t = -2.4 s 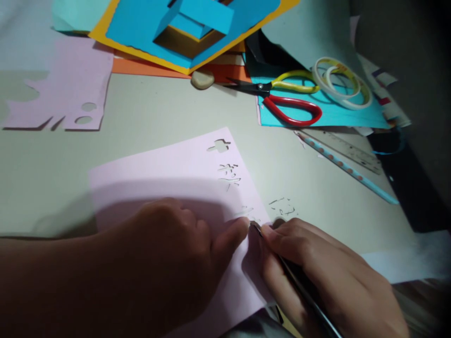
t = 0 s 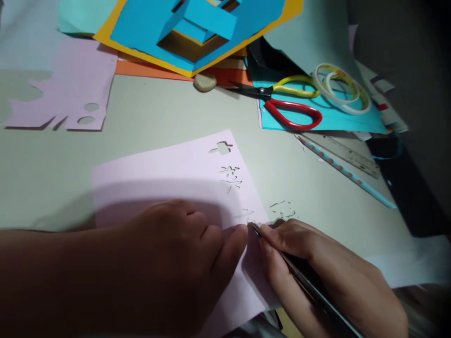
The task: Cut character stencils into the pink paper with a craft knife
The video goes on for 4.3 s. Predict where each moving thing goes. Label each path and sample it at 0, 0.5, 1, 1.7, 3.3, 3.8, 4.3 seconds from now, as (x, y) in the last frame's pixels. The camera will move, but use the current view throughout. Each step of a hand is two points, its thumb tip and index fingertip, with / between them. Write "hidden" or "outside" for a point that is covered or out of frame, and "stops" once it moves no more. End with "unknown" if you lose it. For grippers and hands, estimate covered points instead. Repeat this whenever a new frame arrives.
metal craft knife: (306, 284) (297, 285) (295, 284) (315, 278) (327, 266) stops
left hand: (226, 257)/(242, 239) (217, 258)/(238, 237) (216, 259)/(240, 236) (222, 253)/(242, 234) (217, 271)/(242, 242) stops
right hand: (266, 250)/(263, 251) (257, 255)/(265, 264) (262, 253)/(265, 265) (270, 245)/(264, 240) (265, 248)/(271, 253) (259, 246)/(264, 250) (263, 244)/(264, 249)

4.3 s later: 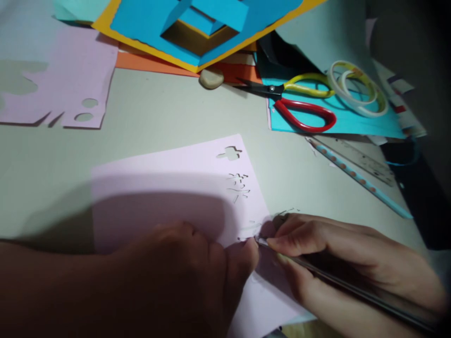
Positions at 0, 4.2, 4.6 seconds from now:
metal craft knife: (342, 286) (303, 307) (321, 308)
left hand: (223, 279)/(247, 251) (217, 275)/(245, 244) (214, 267)/(244, 241)
right hand: (271, 256)/(273, 262) (266, 267)/(269, 284) (274, 267)/(279, 282)

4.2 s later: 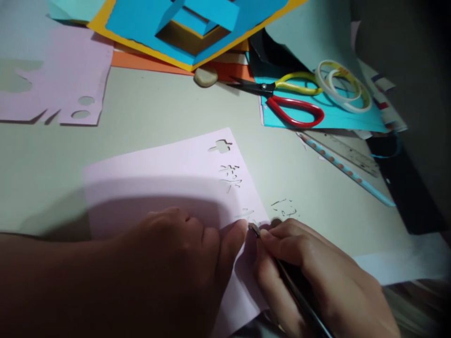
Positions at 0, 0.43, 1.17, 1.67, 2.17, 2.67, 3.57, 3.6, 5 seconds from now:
pink paper sheet with cut characters: (189, 228) (190, 228) (191, 231) (183, 269) (212, 312) (181, 304) (153, 323) (152, 324) outside
metal craft knife: (293, 286) (309, 285) (352, 277) (325, 326) (381, 311) hidden hidden hidden hidden
left hand: (214, 263)/(241, 234) (211, 256)/(239, 231) (205, 267)/(239, 235) (219, 261)/(252, 229) unknown
right hand: (260, 254)/(262, 268) (267, 253)/(271, 264) (302, 252)/(290, 221) (290, 337)/(258, 315) unknown

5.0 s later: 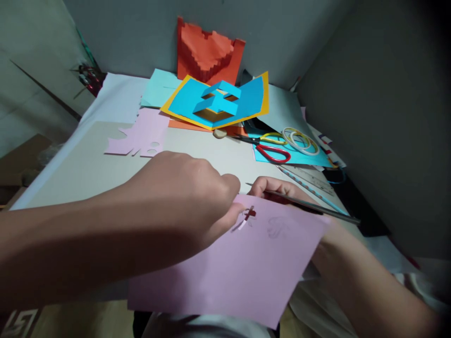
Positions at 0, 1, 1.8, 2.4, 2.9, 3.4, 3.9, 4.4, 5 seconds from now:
pink paper sheet with cut characters: (220, 252) (232, 256) (233, 245) (233, 243) (233, 239) (234, 240) (235, 250) (234, 247) (235, 244)
metal craft knife: (307, 205) (310, 220) (306, 200) (308, 199) (305, 205) (306, 212) (319, 204) (305, 215) (307, 203)
left hand: (234, 202)/(208, 211) (211, 219)/(237, 199) (212, 227)/(240, 204) (208, 225)/(238, 208) (212, 227)/(241, 205) (221, 226)/(239, 205) (217, 224)/(236, 201) (219, 225)/(238, 201) (222, 221)/(231, 206)
right hand: (255, 210)/(256, 203) (271, 201)/(267, 198) (264, 189)/(271, 202) (268, 186)/(268, 198) (260, 197)/(266, 200) (260, 200)/(258, 198) (273, 196)/(279, 198) (259, 200)/(261, 207) (261, 194)/(269, 200)

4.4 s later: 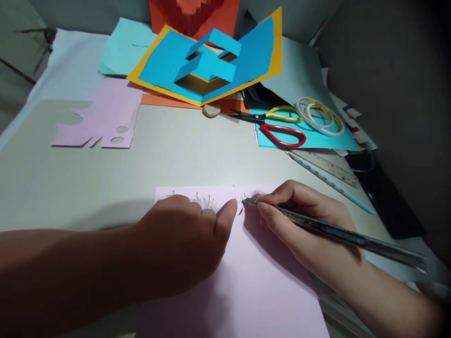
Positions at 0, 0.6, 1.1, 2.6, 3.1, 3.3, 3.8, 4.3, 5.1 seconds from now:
metal craft knife: (331, 232) (336, 214) (334, 205) (351, 207) (350, 207) (346, 214) (326, 246) (325, 251) (290, 271)
left hand: (211, 232)/(234, 203) (214, 229)/(225, 211) (214, 230)/(223, 212) (212, 228)/(232, 208) (213, 230)/(235, 205) (210, 229)/(236, 204) (210, 232)/(234, 201) (211, 231)/(235, 201) (200, 240)/(233, 197)
right hand: (262, 203)/(264, 214) (265, 195)/(276, 205) (271, 186)/(280, 196) (278, 183)/(285, 191) (279, 186)/(287, 194) (270, 195)/(278, 203) (259, 209)/(255, 215) (258, 209)/(256, 218) (256, 224)/(250, 233)

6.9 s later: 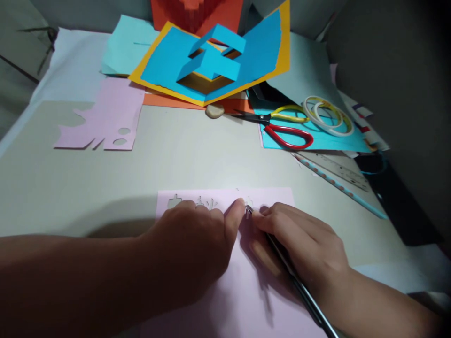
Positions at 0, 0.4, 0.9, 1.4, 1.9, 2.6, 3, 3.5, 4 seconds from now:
pink paper sheet with cut characters: (230, 268) (231, 267) (231, 268) (230, 269) (230, 269) (235, 276) (236, 281) stops
metal craft knife: (295, 279) (313, 273) (312, 274) (304, 279) (337, 241) (329, 242) (369, 263) (361, 263) (365, 257)
left hand: (204, 250)/(239, 202) (214, 240)/(241, 206) (215, 238)/(242, 206) (208, 246)/(238, 205) (217, 239)/(240, 210) (216, 257)/(245, 229) (219, 269)/(248, 238) (220, 273)/(247, 242) (218, 270)/(244, 243)
right hand: (258, 232)/(254, 242) (264, 223)/(265, 234) (259, 222)/(256, 225) (260, 227)/(255, 234) (289, 196)/(275, 184) (288, 199)/(274, 188) (294, 195)/(280, 191) (285, 200)/(275, 192) (291, 195)/(280, 190)

